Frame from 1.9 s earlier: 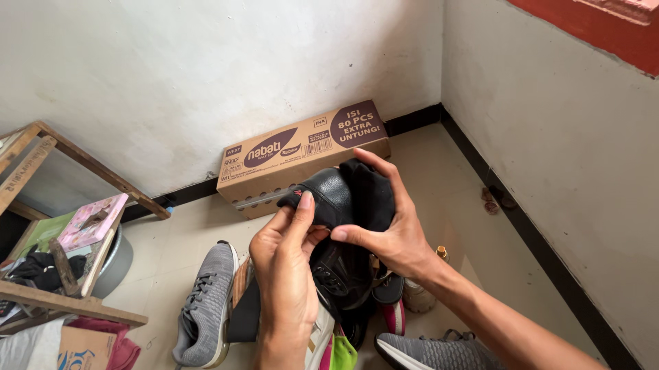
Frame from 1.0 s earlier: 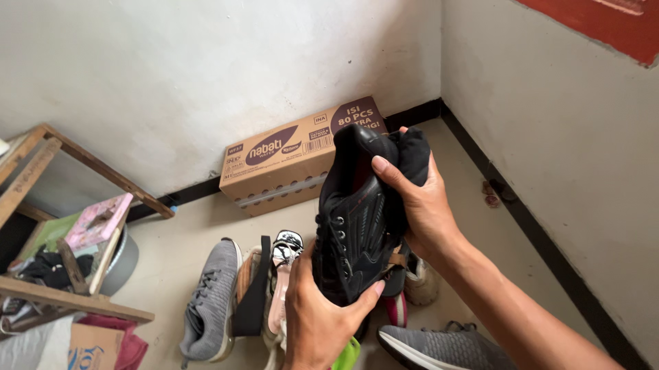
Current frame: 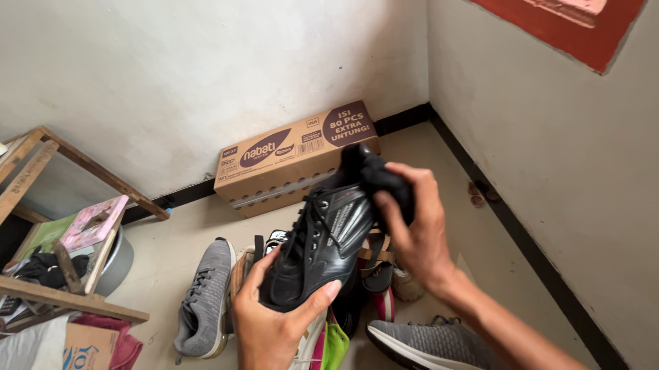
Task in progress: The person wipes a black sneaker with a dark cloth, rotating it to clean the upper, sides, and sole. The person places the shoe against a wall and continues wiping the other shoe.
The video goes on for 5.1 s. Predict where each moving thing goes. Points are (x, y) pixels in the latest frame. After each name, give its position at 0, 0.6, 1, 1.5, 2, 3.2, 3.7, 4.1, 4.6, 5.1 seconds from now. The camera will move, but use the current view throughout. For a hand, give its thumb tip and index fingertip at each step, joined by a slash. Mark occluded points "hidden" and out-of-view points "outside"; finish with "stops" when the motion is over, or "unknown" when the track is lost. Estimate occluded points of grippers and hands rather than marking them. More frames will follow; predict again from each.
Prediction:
black sneaker: (325, 232) (327, 218) (319, 222) (314, 223) (305, 219) (299, 211) (297, 221) (282, 231) (272, 229) (278, 224)
dark cloth: (390, 189) (409, 177) (402, 186) (369, 200) (386, 180) (381, 184) (343, 212) (348, 200) (311, 222) (354, 195)
left hand: (329, 287)/(295, 249) (332, 280)/(280, 230) (326, 262)/(312, 240) (323, 267)/(302, 238) (299, 262)/(278, 234) (284, 247)/(273, 222) (299, 253)/(279, 227) (296, 261)/(263, 236) (279, 253)/(259, 233) (284, 252)/(260, 231)
right hand: (380, 197)/(392, 168) (404, 173)/(408, 159) (394, 182)/(399, 166) (361, 214)/(368, 183) (379, 187)/(384, 160) (378, 196)/(384, 165) (339, 232)/(341, 190) (343, 207)/(346, 178) (310, 243)/(307, 204) (349, 202)/(352, 171)

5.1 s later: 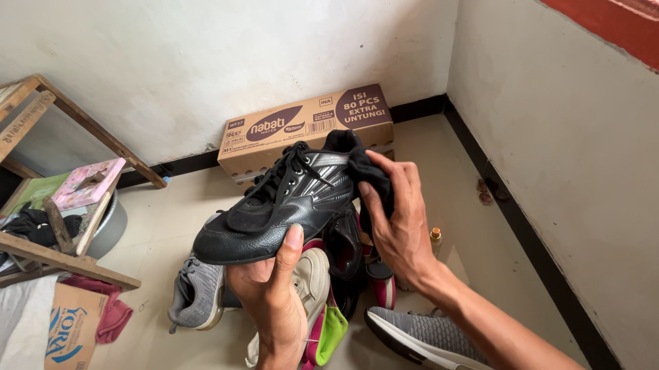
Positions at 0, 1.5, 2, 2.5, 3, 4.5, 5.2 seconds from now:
black sneaker: (290, 200) (278, 208) (283, 201) (285, 203) stops
dark cloth: (371, 178) (321, 189) (383, 179) (318, 215) (388, 186) (330, 210) (397, 184)
left hand: (295, 231)/(270, 206) (283, 242)/(263, 216) (260, 241)/(246, 207) (267, 236)/(252, 209) (251, 239)/(245, 211) (263, 236)/(259, 209) (246, 238)/(251, 212)
right hand: (365, 184)/(371, 152) (320, 209)/(317, 170) (374, 180)/(381, 153) (319, 237)/(320, 192) (380, 187)/(386, 161) (333, 230)/(332, 188) (391, 186)/(395, 160)

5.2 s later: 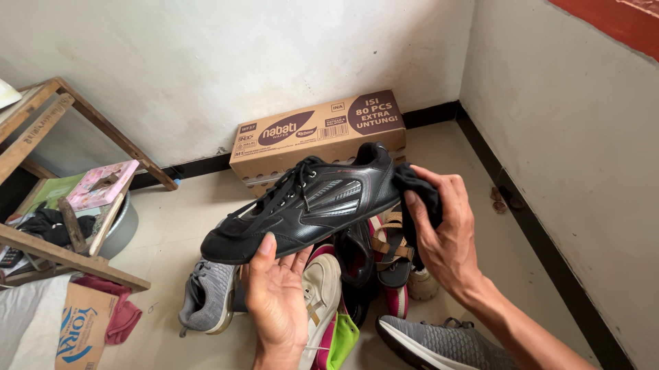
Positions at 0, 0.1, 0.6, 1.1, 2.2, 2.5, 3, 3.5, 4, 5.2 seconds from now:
black sneaker: (307, 205) (305, 204) (305, 208) (304, 209) (297, 219) (296, 217) (298, 212) (305, 211) (301, 213) (295, 214)
dark cloth: (417, 192) (411, 194) (358, 217) (405, 195) (332, 211) (372, 197) (402, 198) (330, 231) (405, 201) (385, 198)
left hand: (264, 244)/(268, 217) (263, 243)/(267, 216) (271, 245)/(265, 221) (271, 246)/(264, 219) (286, 250)/(276, 223) (268, 248)/(261, 219) (251, 247)/(264, 222) (269, 245)/(280, 226) (267, 246)/(265, 224) (270, 246)/(262, 223)
right hand: (410, 193)/(415, 167) (404, 198)/(411, 171) (360, 238)/(360, 199) (398, 197)/(401, 172) (334, 230)/(332, 196) (372, 212)/(373, 181) (394, 202)/(401, 179) (332, 255)/(329, 212) (397, 204)/(402, 179) (376, 205)/(385, 178)

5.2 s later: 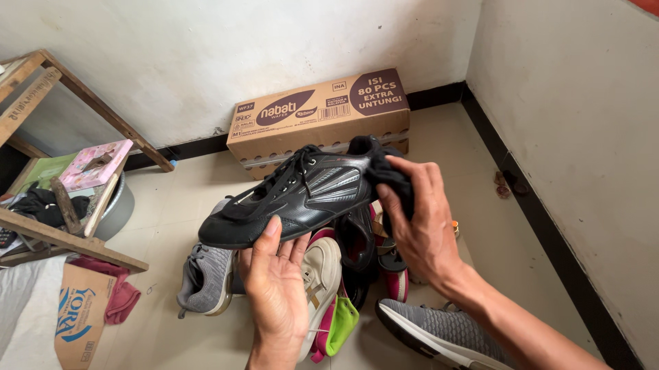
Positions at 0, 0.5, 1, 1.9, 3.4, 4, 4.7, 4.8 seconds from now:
black sneaker: (297, 195) (296, 197) (298, 193) (301, 194) (304, 200) (305, 203) (314, 227) (316, 229)
dark cloth: (390, 180) (359, 197) (411, 182) (413, 176) (357, 197) (362, 204) (327, 208) (327, 208)
left hand: (270, 229)/(262, 205) (268, 231)/(263, 207) (257, 231)/(264, 206) (259, 230)/(269, 206) (318, 233)/(291, 205) (317, 234)/(284, 207) (360, 256)/(309, 207) (361, 260)/(309, 206)
right hand: (381, 187)/(390, 159) (355, 211)/(357, 173) (399, 181)/(405, 160) (402, 172)/(408, 150) (351, 207)/(348, 176) (357, 224)/(352, 189) (326, 226)/(309, 198) (325, 226)/(307, 196)

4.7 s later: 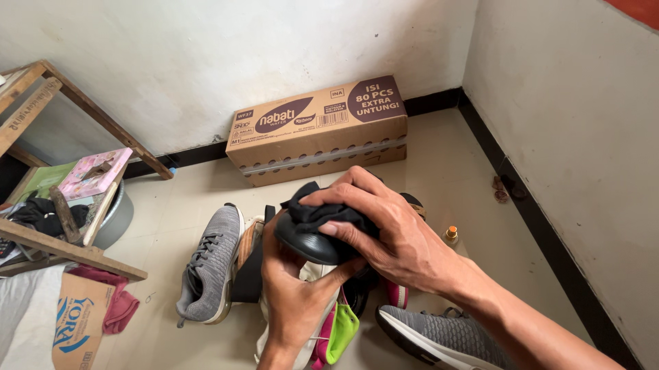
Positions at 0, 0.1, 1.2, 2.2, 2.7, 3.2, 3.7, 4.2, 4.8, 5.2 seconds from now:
black sneaker: (314, 232) (316, 234) (306, 216) (301, 207) (299, 204) (302, 201) (302, 198) (299, 203) (304, 195) (307, 199)
dark cloth: (327, 214) (328, 214) (354, 225) (368, 215) (401, 194) (390, 189) (413, 184) (381, 191) (396, 192) (357, 199)
left hand: (361, 262)/(309, 213) (362, 265)/(309, 212) (329, 255)/(296, 221) (265, 232)/(275, 214) (255, 233)/(266, 213) (265, 232)/(270, 212) (271, 233)/(267, 207) (299, 235)/(273, 212) (301, 228)/(272, 204) (330, 230)/(288, 204)
right hand: (327, 231)/(310, 204) (325, 231)/(308, 202) (363, 254)/(337, 232) (366, 238)/(353, 206) (394, 204)/(393, 176) (386, 207)/(384, 176) (401, 177)/(402, 159) (374, 198)/(371, 173) (387, 182)/(386, 167) (351, 209)/(349, 182)

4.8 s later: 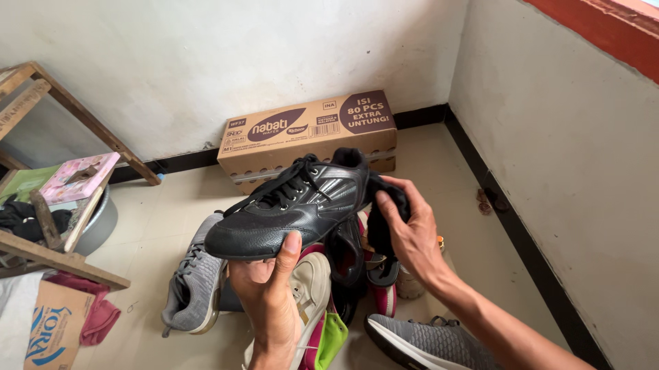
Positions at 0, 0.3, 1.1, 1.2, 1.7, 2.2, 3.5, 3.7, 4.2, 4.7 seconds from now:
black sneaker: (299, 206) (301, 210) (288, 212) (288, 214) (296, 214) (288, 212) (289, 210) (283, 211) (283, 212) (278, 218)
dark cloth: (387, 206) (350, 211) (343, 228) (327, 228) (368, 180) (357, 211) (348, 212) (365, 206) (374, 209) (358, 213)
left hand: (295, 238)/(267, 214) (323, 240)/(282, 214) (306, 245)/(266, 221) (306, 246)/(267, 220) (304, 248)/(273, 222) (292, 241)/(265, 220) (277, 238)/(253, 217) (269, 239)/(248, 220) (274, 238)/(251, 218) (277, 239)/(255, 224)
right hand: (378, 196)/(377, 181) (344, 221)/(342, 194) (335, 234)/(333, 208) (323, 244)/(319, 212) (370, 187)/(370, 168) (352, 225)/(352, 196) (345, 229)/(345, 199) (359, 217)/(360, 192) (365, 212)/(370, 190) (353, 219)/(353, 193)

